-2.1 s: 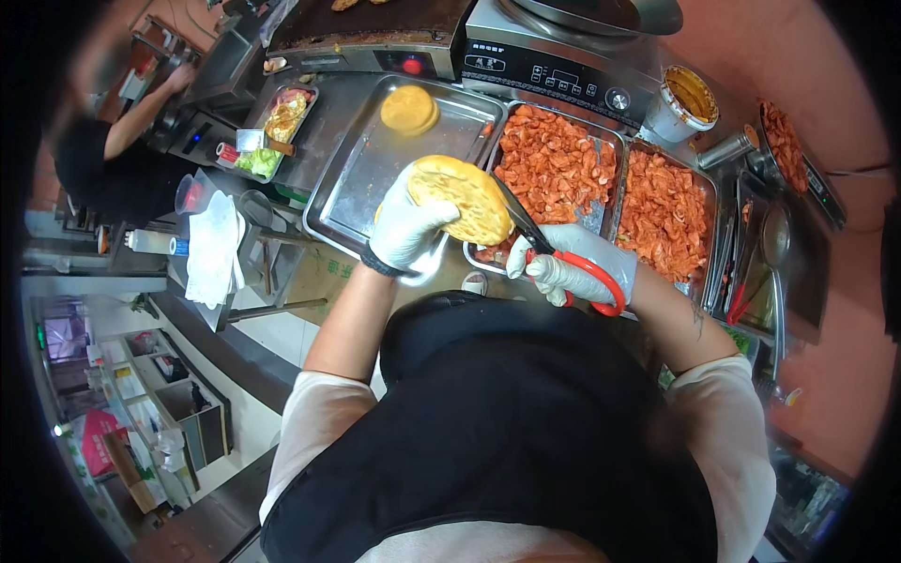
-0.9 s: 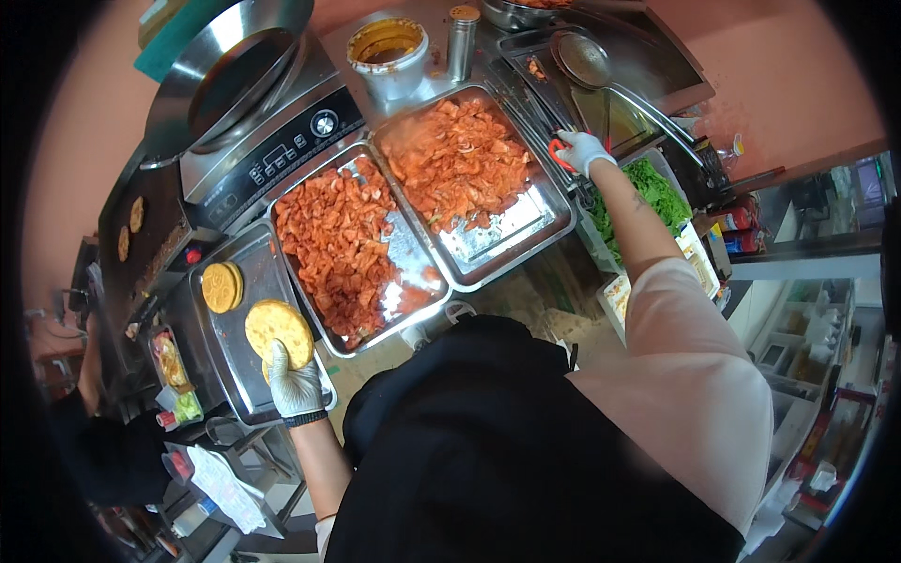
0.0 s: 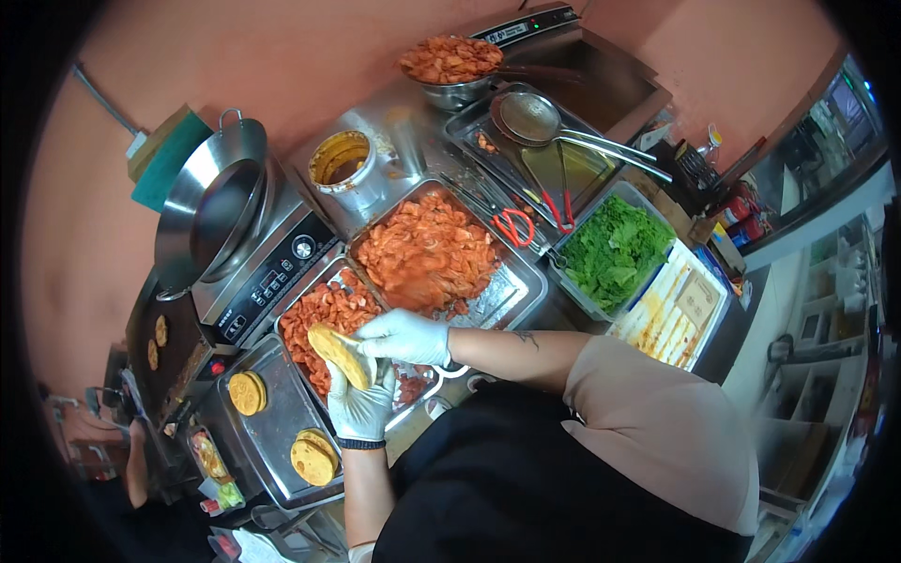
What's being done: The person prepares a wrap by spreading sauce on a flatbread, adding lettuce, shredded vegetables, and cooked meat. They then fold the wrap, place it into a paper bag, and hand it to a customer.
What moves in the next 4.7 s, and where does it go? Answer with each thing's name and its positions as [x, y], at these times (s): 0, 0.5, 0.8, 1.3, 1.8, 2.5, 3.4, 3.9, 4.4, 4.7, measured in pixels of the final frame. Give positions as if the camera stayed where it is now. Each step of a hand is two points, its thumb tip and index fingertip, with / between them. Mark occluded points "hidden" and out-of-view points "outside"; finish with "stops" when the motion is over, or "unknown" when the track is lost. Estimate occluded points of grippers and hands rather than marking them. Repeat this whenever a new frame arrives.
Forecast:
round flatbread pocket: [341, 355] [342, 339] [351, 362] [341, 388] [372, 382] [355, 284] [339, 251] [336, 274] [352, 289] [349, 295]
orange sauce brush: hidden hidden hidden hidden hidden [360, 168] [346, 191] [355, 274] [335, 230] [340, 235]
left hand: [331, 361]/[350, 342] [354, 361]/[353, 345] [352, 375]/[356, 359] [305, 423]/[335, 384] [330, 372]/[355, 347] [317, 288]/[334, 260] [307, 265]/[321, 236] [299, 285]/[320, 252] [327, 295]/[333, 269] [325, 300]/[329, 274]
right hand: [362, 350]/[350, 346] [363, 352]/[353, 342] [367, 373]/[334, 343] [347, 366]/[327, 356] [361, 370]/[342, 346] [374, 172]/[363, 160] [363, 181]/[350, 174] [371, 274]/[354, 265] [351, 216]/[340, 210] [357, 209]/[347, 206]

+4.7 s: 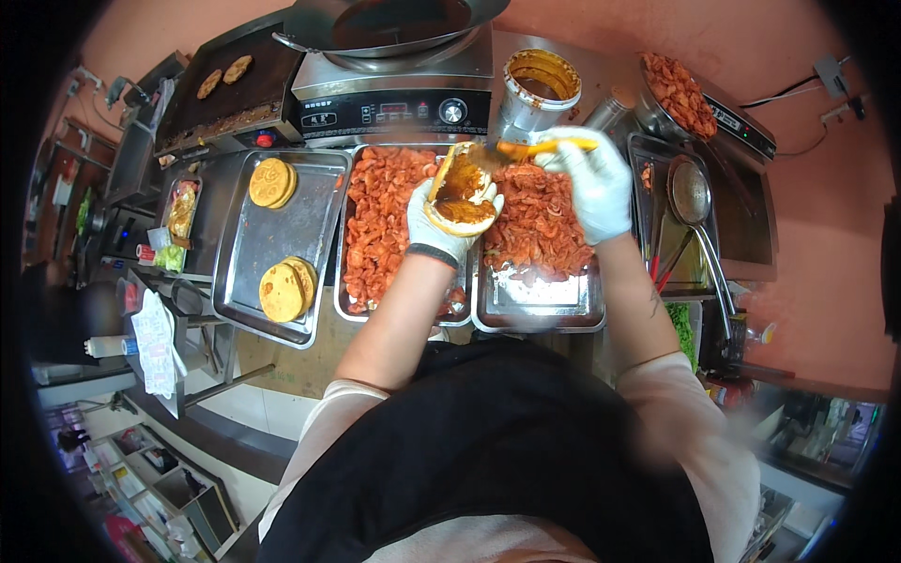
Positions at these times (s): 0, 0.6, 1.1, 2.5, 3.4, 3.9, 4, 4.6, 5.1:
round flatbread pocket: [462, 191] [442, 215] [445, 212] [539, 239] [537, 249] [559, 252] [552, 250] [521, 245] [490, 254]
orange sauce brush: [528, 148] [555, 95] hidden hidden hidden hidden hidden hidden hidden
lettuce leaf: hidden hidden hidden [548, 261] [533, 272] [558, 280] [555, 295] hidden hidden
large lettuce leaf: hidden hidden hidden hidden hidden [640, 275] [597, 275] [505, 282] [484, 292]
left hand: [436, 177]/[460, 159] [421, 189]/[440, 181] [444, 184]/[465, 190] [519, 210]/[552, 215] [527, 215]/[561, 237] [549, 224]/[579, 230] [540, 224]/[569, 227] [490, 223]/[532, 223] [465, 231]/[511, 231]
right hand: [564, 145]/[556, 133] [592, 127]/[584, 119] [651, 367]/[656, 361] [542, 295]/[541, 275] [634, 363]/[636, 356] [632, 279]/[636, 266] [595, 276]/[604, 258] [515, 308]/[516, 265] [509, 342]/[511, 285]

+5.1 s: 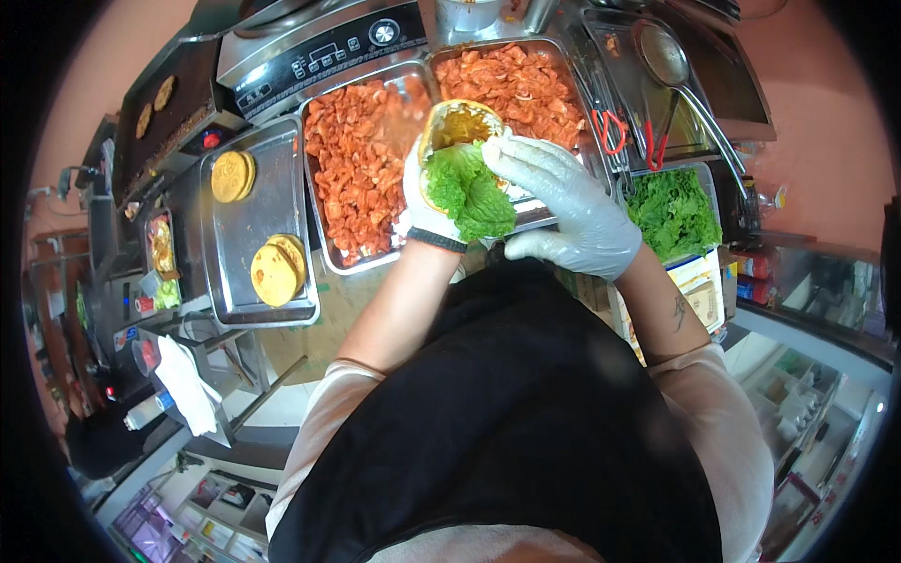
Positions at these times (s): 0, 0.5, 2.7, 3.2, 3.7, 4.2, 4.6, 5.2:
round flatbread pocket: [462, 148] [415, 202] outside outside outside outside outside outside
large lettuce leaf: [469, 190] [446, 261] outside outside outside outside outside outside
left hand: [426, 133]/[476, 116] [366, 223]/[399, 182] outside outside outside outside outside outside
right hand: [509, 230]/[489, 161] [459, 271]/[424, 264] outside outside outside outside outside outside

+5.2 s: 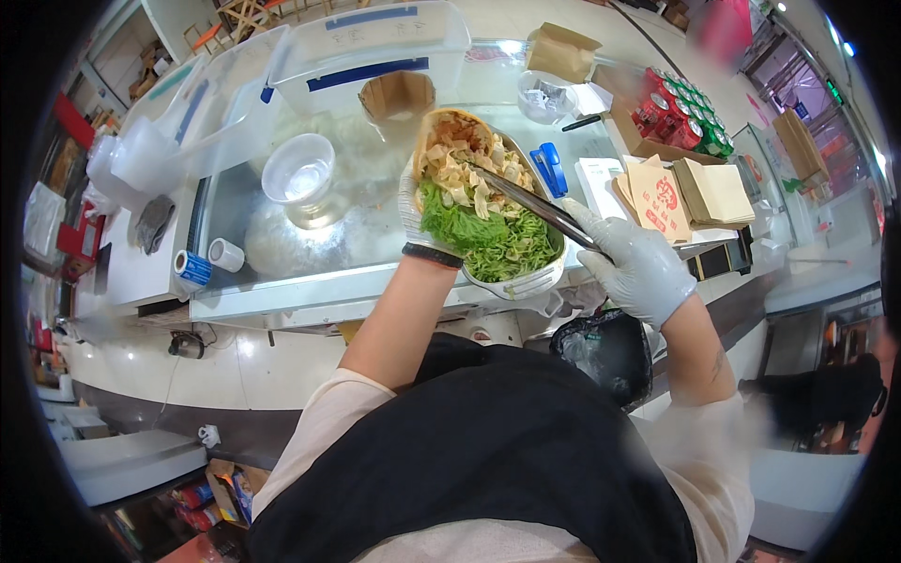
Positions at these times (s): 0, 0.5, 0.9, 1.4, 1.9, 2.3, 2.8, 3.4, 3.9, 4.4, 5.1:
round flatbread pocket: [456, 162] [457, 164] [409, 165] [391, 173] [403, 171] [434, 167] [441, 171] [438, 173] [401, 173] [390, 179] [432, 174]
large lettuce leaf: [458, 222] [462, 222] [419, 217] [399, 229] [410, 225] [445, 225] [445, 232] [442, 233] [405, 229] [397, 238] [436, 236]
metal tongs: [538, 207] [514, 212] [571, 218] [509, 252] [564, 200] [522, 214] [515, 238] [533, 216] [535, 257] [525, 258] [536, 195]
bunch of pale tofu strips: [458, 172] [460, 170] [416, 178] [398, 186] [409, 186] [433, 179] [442, 179] [430, 192] [401, 185] [390, 192] [425, 197]
bunch of shredded cucumber: hidden hidden hidden hidden hidden hidden hidden hidden hidden [477, 248] [460, 162]
left hand: [414, 156]/[461, 131] [415, 154]/[456, 134] [402, 159]/[422, 142] [368, 168]/[399, 147] [410, 174]/[416, 153] [404, 163]/[432, 143] [398, 167]/[436, 147] [407, 164]/[436, 145] [379, 161]/[413, 145] [364, 172]/[395, 152] [437, 172]/[448, 152]
right hand: [594, 257]/[573, 201] [587, 263]/[565, 202] [626, 275]/[613, 218] [557, 284]/[551, 238] [612, 262]/[603, 214] [575, 277]/[569, 218] [566, 284]/[551, 226] [604, 281]/[588, 219] [592, 284]/[575, 234] [586, 281]/[565, 242] [601, 255]/[589, 193]

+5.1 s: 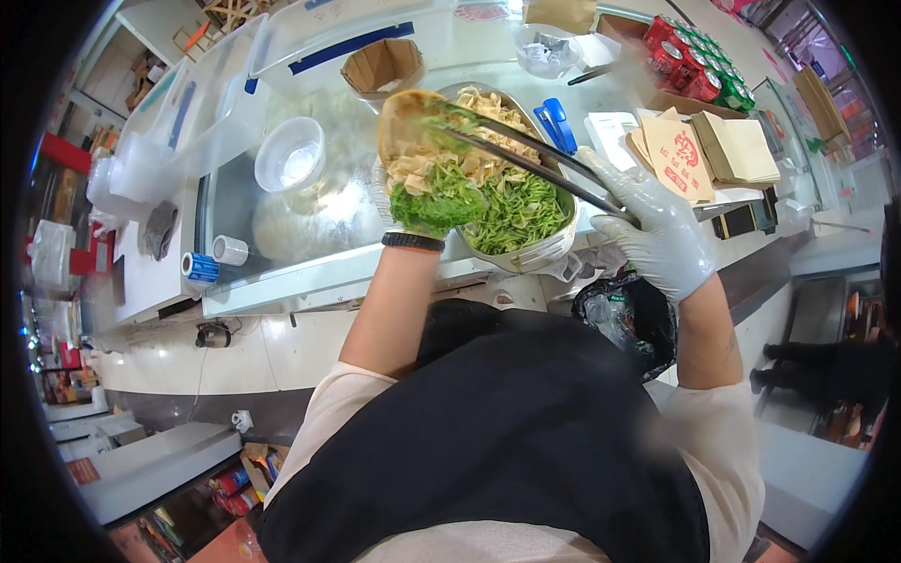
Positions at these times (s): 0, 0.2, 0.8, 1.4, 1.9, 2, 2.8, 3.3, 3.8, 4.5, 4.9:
round flatbread pocket: [425, 144] [426, 145] [378, 153] [394, 152] [432, 152] [428, 154] [426, 155] [430, 157] [416, 157] [402, 157] [391, 161]
large lettuce leaf: [435, 208] [436, 210] [392, 214] [410, 215] [442, 219] [440, 220] [437, 218] [441, 220] [425, 220] [410, 222] [403, 224]
metal tongs: [535, 159] [556, 153] [518, 210] [556, 176] [514, 186] [504, 196] [508, 191] [518, 182] [559, 174] [576, 205] [597, 204]
bunch of pale tofu strips: [420, 169] [419, 170] [370, 176] [388, 177] [419, 178] [413, 184] [415, 183] [420, 183] [402, 186] [387, 186] [379, 191]
bunch of shredded cucumber: [446, 129] [447, 145] [386, 148] [404, 148] [445, 156] [431, 168] [435, 157] [443, 159] [427, 160] [414, 161] [404, 165]
left hand: [428, 141]/[441, 118] [413, 140]/[435, 118] [367, 157]/[379, 129] [375, 151]/[406, 126] [413, 166]/[416, 129] [397, 161]/[422, 126] [391, 150]/[431, 122] [398, 145]/[437, 121] [385, 144]/[424, 119] [376, 146]/[417, 122] [363, 152]/[403, 128]
right hand: [613, 224]/[595, 154] [620, 221]/[611, 157] [577, 241]/[563, 191] [614, 236]/[603, 171] [583, 242]/[563, 178] [579, 247]/[557, 185] [589, 239]/[569, 177] [586, 238]/[570, 171] [625, 240]/[619, 174] [651, 223]/[631, 188] [656, 236]/[642, 198]

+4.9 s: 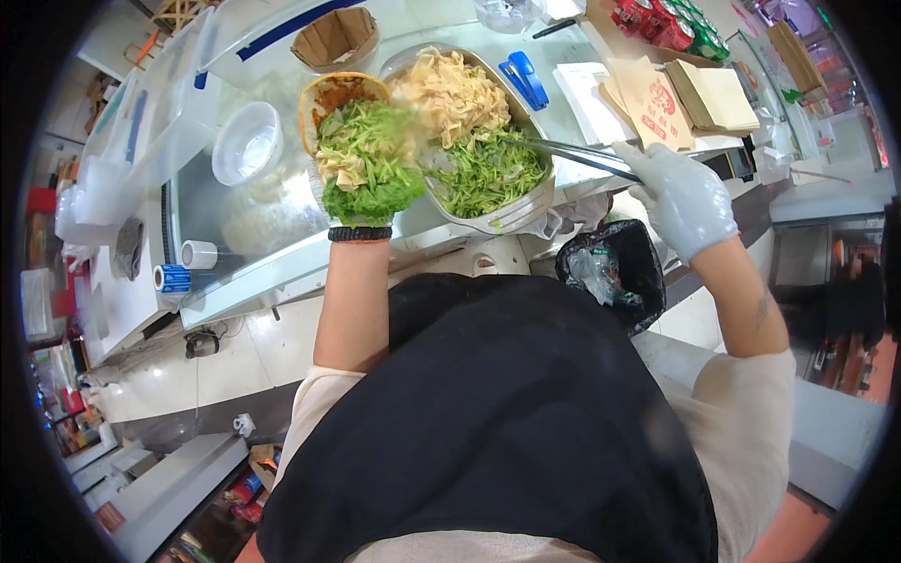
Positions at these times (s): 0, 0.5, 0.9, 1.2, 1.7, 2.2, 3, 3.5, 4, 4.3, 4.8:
round flatbread pocket: [352, 131] [392, 115] [401, 119] [400, 118] [371, 119] [353, 140] [346, 132] [321, 139] [283, 165] [286, 159] [305, 157]
large lettuce leaf: [372, 196] [405, 183] [414, 188] [411, 188] [393, 185] [374, 210] [357, 215] [333, 212] [299, 230] [305, 227] [326, 223]
metal tongs: [577, 155] [520, 106] [482, 138] [491, 150] [497, 115] [504, 138] stops
bunch of pale tofu strips: [342, 165] [381, 145] [389, 153] [385, 155] [362, 158] [345, 181] hidden hidden hidden hidden hidden
bunch of shredded cucumber: [366, 134] [410, 120] [421, 128] [418, 126] [387, 124] [355, 147] [344, 145] [339, 144] [299, 170] [304, 164] [321, 160]
left hand: [321, 126]/[361, 95] [351, 105]/[394, 75] [367, 108]/[412, 79] [369, 111]/[403, 85] [346, 121]/[390, 97] [308, 141]/[346, 99] [349, 126]/[378, 103] [322, 147]/[332, 116] [266, 165]/[303, 135] [266, 160]/[311, 125] [294, 158]/[326, 124]
right hand: [643, 186]/[624, 147] [617, 182]/[602, 109] [567, 193]/[545, 125] [582, 204]/[557, 135] [537, 167]/[550, 110] [390, 193]/[368, 118] [332, 186]/[343, 111] [562, 129]/[556, 103] [700, 146]/[701, 143] [688, 143]/[686, 148] [684, 161]/[680, 150]

